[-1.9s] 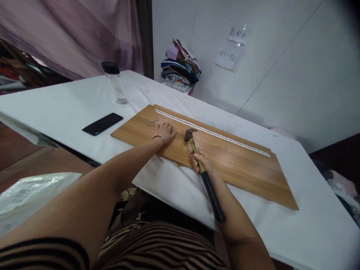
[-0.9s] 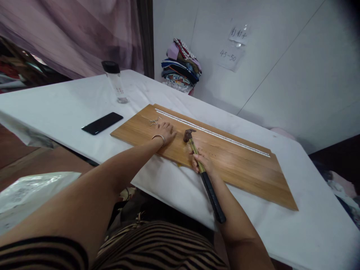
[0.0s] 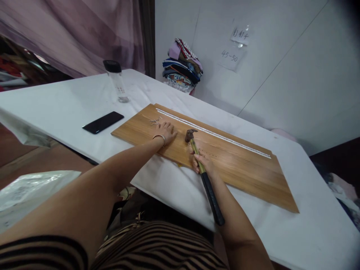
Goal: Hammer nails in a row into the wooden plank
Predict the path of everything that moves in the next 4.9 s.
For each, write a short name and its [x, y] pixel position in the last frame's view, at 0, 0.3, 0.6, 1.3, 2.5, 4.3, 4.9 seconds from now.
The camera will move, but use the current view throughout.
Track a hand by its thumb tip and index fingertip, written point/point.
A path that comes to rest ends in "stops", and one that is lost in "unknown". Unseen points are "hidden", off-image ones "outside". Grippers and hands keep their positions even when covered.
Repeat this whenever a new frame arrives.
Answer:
claw hammer with yellow and black handle: [203, 173] [203, 173] [203, 173] [204, 173] [203, 174] [184, 160] [156, 162]
left hand: [176, 132]/[175, 130] [176, 132]/[174, 131] [176, 132]/[173, 131] [176, 132]/[174, 131] [175, 131]/[174, 133] [192, 129]/[188, 139] [178, 135]/[180, 143]
right hand: [194, 155]/[192, 154] [193, 155]/[191, 155] [193, 155]/[191, 155] [194, 156]/[191, 155] [193, 157]/[191, 156] [181, 138]/[182, 148] [230, 157]/[232, 156]

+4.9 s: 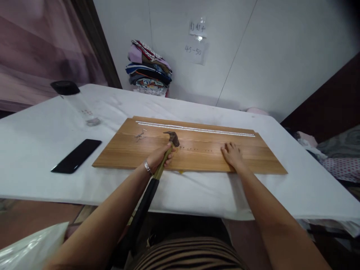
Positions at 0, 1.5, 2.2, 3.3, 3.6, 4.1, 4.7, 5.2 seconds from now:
left hand: [170, 143]/[174, 151] [177, 142]/[178, 151] [176, 144]/[178, 151] [175, 143]/[179, 150] [174, 144]/[178, 151] [174, 144]/[178, 151] [176, 144]/[178, 151] [177, 143]/[178, 151]

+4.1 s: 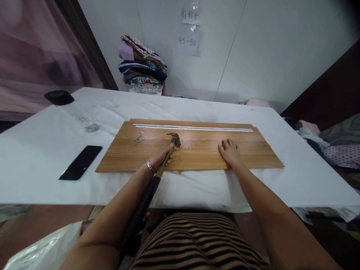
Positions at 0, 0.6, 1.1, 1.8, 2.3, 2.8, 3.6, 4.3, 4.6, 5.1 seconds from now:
claw hammer with yellow and black handle: [157, 177] [157, 178] [157, 177] [156, 178] [156, 178] [156, 178] [156, 178] [155, 177] [155, 177] [161, 157]
left hand: [172, 145]/[176, 151] [173, 144]/[176, 151] [174, 144]/[176, 151] [174, 143]/[176, 151] [175, 143]/[175, 151] [175, 143]/[176, 151] [174, 144]/[176, 151] [174, 144]/[175, 151] [174, 143]/[175, 150] [166, 126]/[169, 131]

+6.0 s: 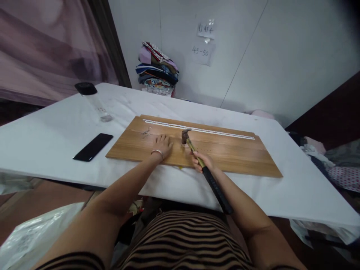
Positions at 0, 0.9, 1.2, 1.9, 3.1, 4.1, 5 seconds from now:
claw hammer with yellow and black handle: [204, 167] [200, 167] [202, 167] [202, 167] [202, 167] [205, 171] [231, 168]
left hand: [170, 142]/[169, 139] [172, 143]/[171, 139] [172, 143]/[171, 139] [172, 143]/[170, 140] [172, 143]/[170, 140] [162, 140]/[164, 138] unknown
right hand: [191, 152]/[189, 155] [186, 151]/[186, 155] [188, 152]/[187, 155] [188, 153]/[187, 155] [189, 152]/[187, 155] [194, 155]/[191, 156] [222, 157]/[224, 158]

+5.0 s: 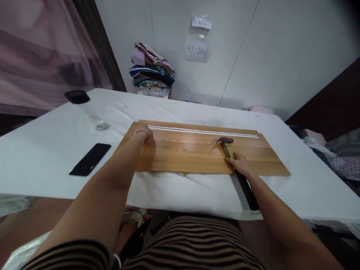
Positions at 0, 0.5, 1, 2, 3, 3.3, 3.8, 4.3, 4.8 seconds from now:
small metal nail: hidden hidden hidden [185, 142] [185, 147] [175, 141] [184, 144] [171, 152] [171, 152]

